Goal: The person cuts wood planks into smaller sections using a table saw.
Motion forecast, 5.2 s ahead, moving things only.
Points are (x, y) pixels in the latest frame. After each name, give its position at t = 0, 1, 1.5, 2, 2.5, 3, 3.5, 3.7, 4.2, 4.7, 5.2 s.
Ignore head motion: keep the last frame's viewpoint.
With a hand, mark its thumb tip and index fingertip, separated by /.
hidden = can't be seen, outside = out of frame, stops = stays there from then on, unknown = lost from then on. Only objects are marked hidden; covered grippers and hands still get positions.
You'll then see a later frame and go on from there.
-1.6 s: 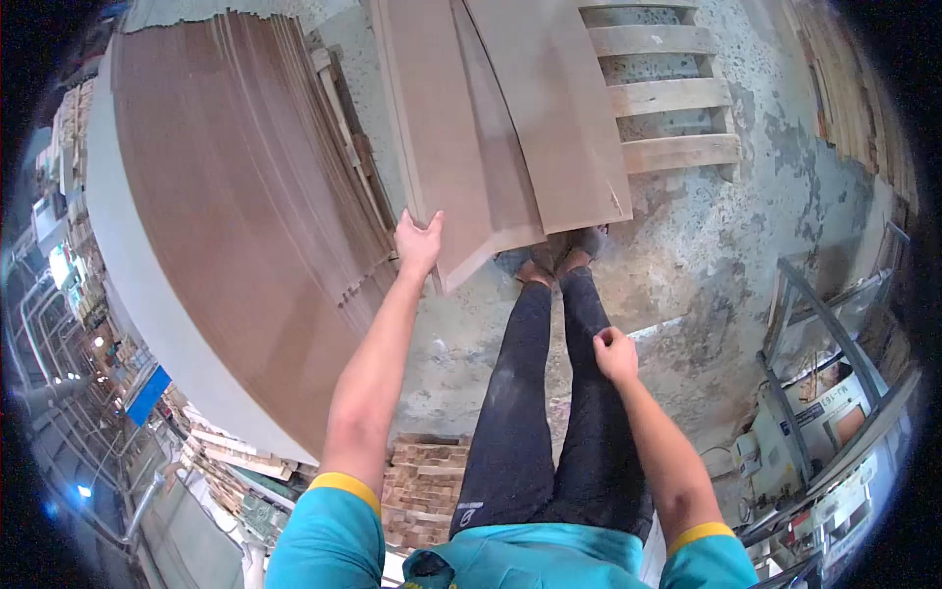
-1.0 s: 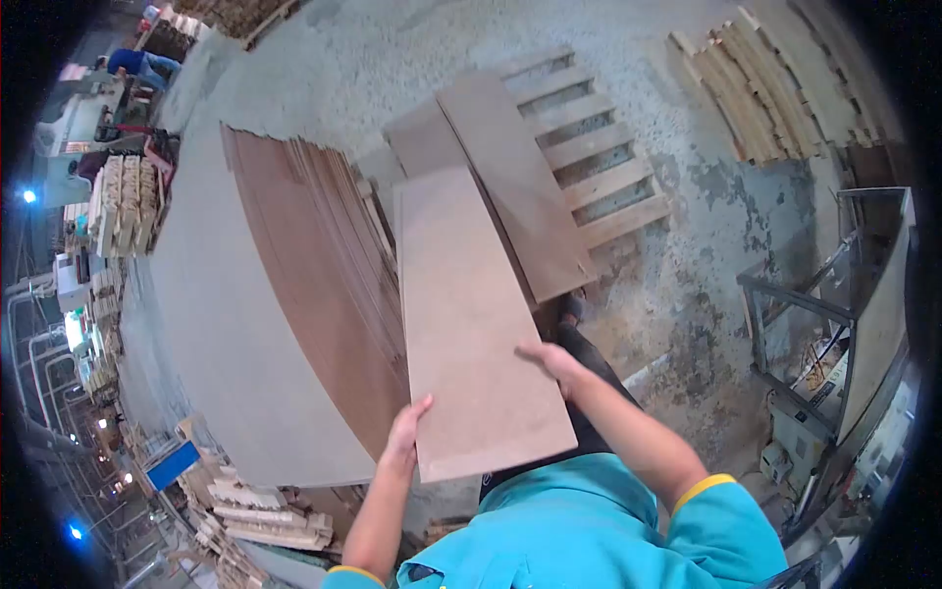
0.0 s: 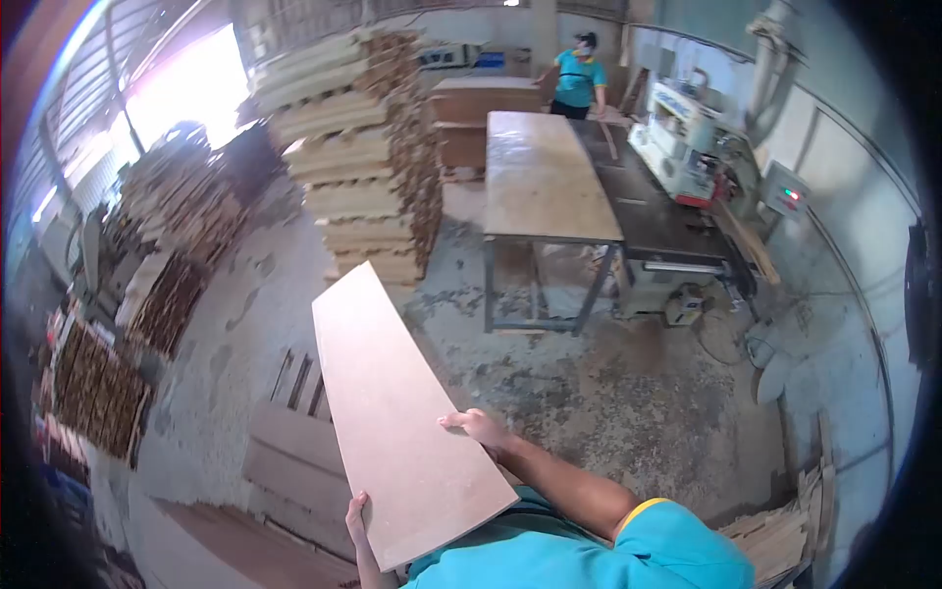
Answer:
brown wooden board: (400, 412) (592, 179) (596, 178) (623, 198) (668, 176) (659, 176) (656, 175) (666, 198) (749, 224) (770, 227) (758, 211)
brown wooden board: (400, 418) (557, 269) (547, 247) (543, 245) (539, 274) (544, 295) (548, 287) (552, 278) (544, 235) stops
left hand: (359, 493)/(371, 483) (533, 287)/(537, 292) (540, 261)/(530, 260) (574, 267)/(562, 272) (612, 281)/(607, 282) (581, 292)/(578, 302) (582, 289)/(579, 296) (605, 268)/(592, 266) (689, 294)/(674, 302) (714, 285)/(699, 276) (716, 275)/(702, 264)
right hand: (443, 421)/(435, 429) (650, 353)/(646, 357) (678, 378)/(681, 383) (700, 350)/(698, 350) (669, 289)/(658, 293) (657, 296)/(655, 298) (695, 306)/(689, 308) (731, 320)/(723, 327) (772, 378)/(762, 388) (770, 383)/(759, 392) (771, 363)/(761, 377)

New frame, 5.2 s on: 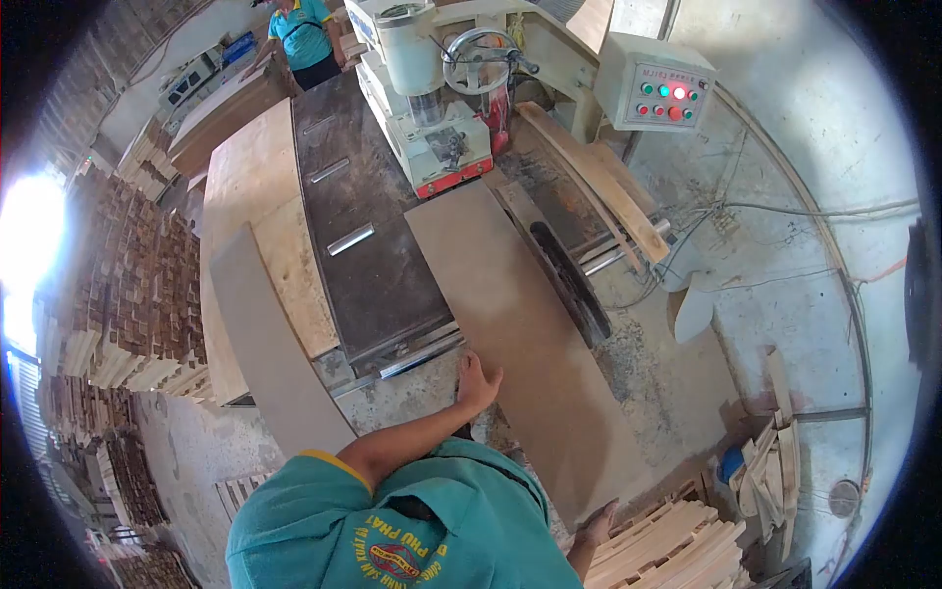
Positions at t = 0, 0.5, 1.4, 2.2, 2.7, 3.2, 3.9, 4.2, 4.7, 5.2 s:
brown wooden board: (523, 339) (493, 252) (334, 223) (309, 373) stops
brown wooden board: (268, 350) (268, 350) (268, 350) (290, 364) (307, 366) (326, 380) (422, 385) (461, 391) (518, 361) (528, 350)
left hand: (500, 370)/(470, 351) (471, 311)/(441, 292) (422, 256)/(390, 247) (299, 473)/(305, 477) (333, 472)/(347, 471) (367, 468)/(390, 469) (376, 419)/(379, 414) (440, 427)/(435, 419) (502, 414)/(479, 392) (509, 402)/(478, 375)
right hand: (618, 501)/(612, 496) (595, 457)/(585, 445) (553, 386)/(541, 384) (573, 435)/(562, 439) (556, 436)/(541, 443) (435, 449)/(427, 453) (583, 438)/(575, 431) (621, 480)/(612, 468) (620, 521)/(612, 508) (619, 517)/(611, 504)

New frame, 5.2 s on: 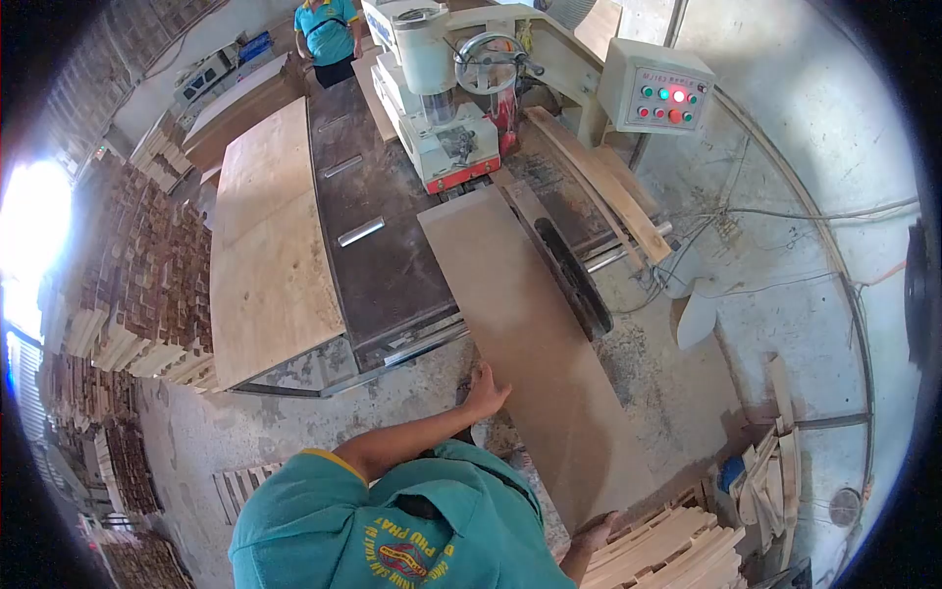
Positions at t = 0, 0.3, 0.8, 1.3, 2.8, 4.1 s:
brown wooden board: (374, 96) (374, 96) (374, 96) (374, 96) (277, 180) (321, 289)
brown wooden board: (530, 342) (522, 322) (494, 255) (469, 219) (364, 116) (364, 116)
left hand: (509, 390)/(480, 364) (507, 369)/(479, 347) (474, 295)/(444, 277) (453, 252)/(425, 238) (341, 283)/(321, 281) (403, 385)/(382, 391)
right hand: (618, 512)/(609, 500) (614, 503)/(603, 492) (586, 434)/(574, 418) (561, 389)/(554, 379) (567, 401)/(568, 398) (497, 417)/(499, 411)

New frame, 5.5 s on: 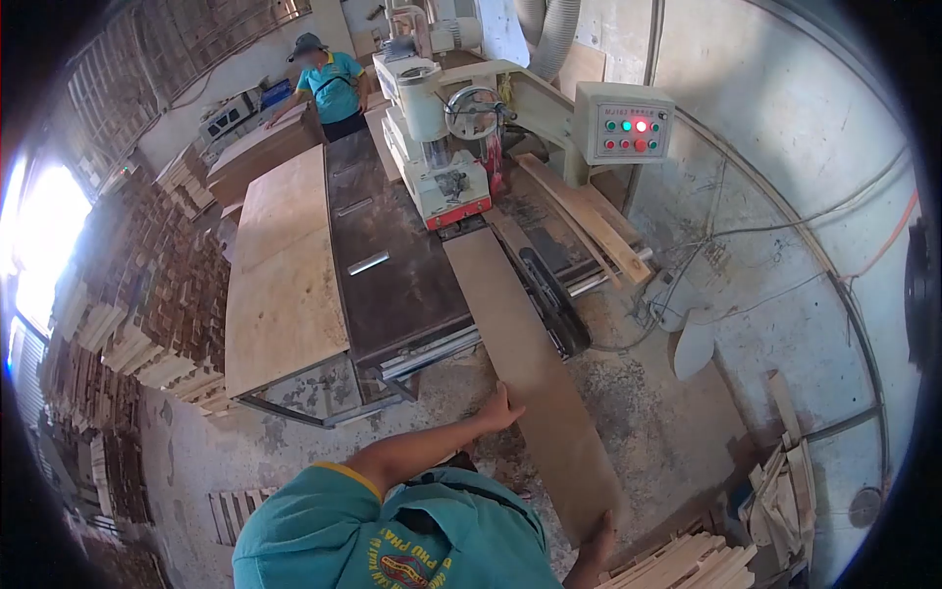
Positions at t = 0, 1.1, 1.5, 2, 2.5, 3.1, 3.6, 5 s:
brown wooden board: (527, 368) (508, 299) (491, 269) (483, 255) (458, 244) stops
brown wooden board: (383, 144) (383, 144) (383, 144) (383, 144) (363, 193) (362, 225) (387, 301) (496, 382)
left hand: (525, 408)/(502, 380) (513, 340)/(482, 322) (496, 307)/(467, 290) (477, 274)/(450, 260) (423, 251)/(404, 246) (376, 296)/(367, 299) (395, 393)/(397, 394) (499, 402)/(498, 413)
right hand: (611, 512)/(610, 509) (599, 439)/(593, 436) (578, 404)/(575, 405) (555, 364)/(558, 365) (553, 482)/(552, 486) (545, 485)/(547, 487) (477, 406)/(476, 407) (599, 521)/(592, 515)

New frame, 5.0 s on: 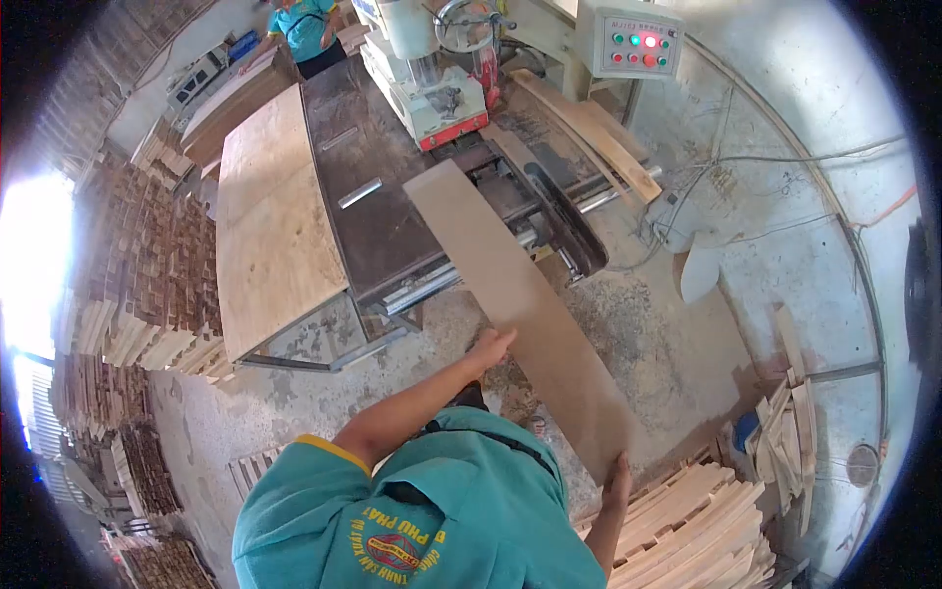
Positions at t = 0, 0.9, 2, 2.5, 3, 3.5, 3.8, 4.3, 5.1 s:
brown wooden board: (353, 40) (353, 40) (353, 40) (353, 40) (353, 40) (306, 186) (306, 197) (306, 198) (361, 233)
brown wooden board: (518, 309) (548, 256) (493, 156) (475, 156) (420, 146) stops
left hand: (518, 331)/(516, 342) (553, 317)/(524, 297) (495, 208)/(462, 197) (468, 183)/(445, 179) (442, 348)/(442, 350) (319, 275)/(319, 279) (315, 282)/(307, 292) (331, 286)/(326, 296) (430, 323)/(436, 329)
right hand: (625, 454)/(616, 447) (637, 435)/(637, 436) (578, 330)/(582, 322) (563, 298)/(563, 301) (569, 431)/(570, 430) (586, 403)/(586, 403) (582, 411)/(581, 410) (573, 420)/(575, 420) (542, 370)/(542, 369)

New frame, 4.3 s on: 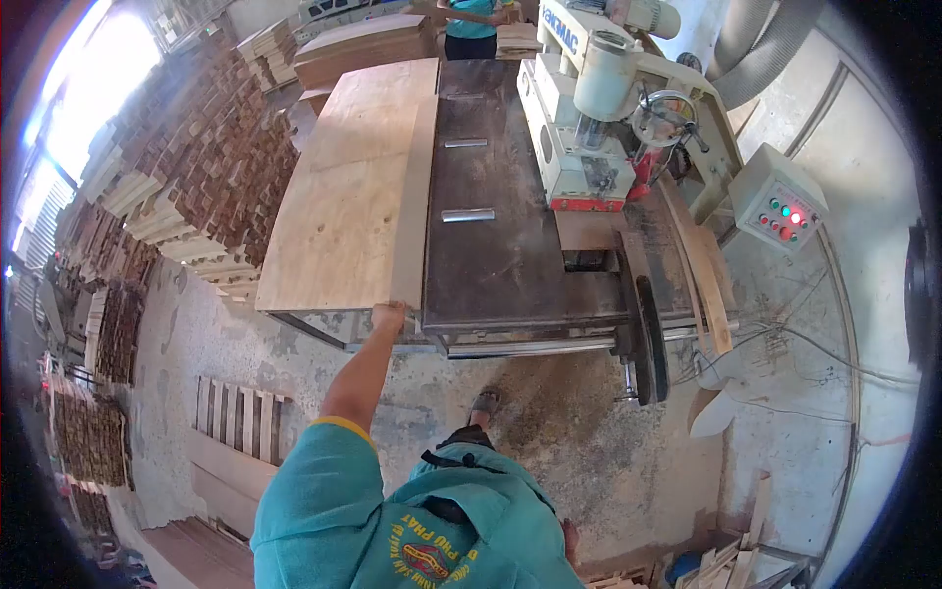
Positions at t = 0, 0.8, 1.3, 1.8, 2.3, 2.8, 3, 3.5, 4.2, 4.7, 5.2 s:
brown wooden board: (415, 194) (463, 270) (476, 310) (529, 365) (586, 385) (600, 381) (602, 381) (608, 376) (624, 382) (631, 366) (636, 354)
left hand: (406, 303)/(395, 308) (495, 395)/(496, 400) (487, 390)/(486, 398) (532, 396)/(521, 371) (586, 423)/(567, 392) (601, 428)/(579, 391) (605, 428)/(584, 390) (604, 424)/(591, 385) (621, 429)/(606, 392) (628, 414)/(611, 381) (631, 408)/(612, 376)
right hand: (566, 518)/(565, 517) (566, 471)/(565, 467) (548, 447)/(547, 444) (608, 501)/(604, 493) (612, 544)/(608, 537) (621, 548)/(616, 538) (623, 547)/(618, 539) (621, 547)/(616, 538) (623, 552)/(619, 544) (629, 541)/(629, 543) (631, 534)/(630, 539)

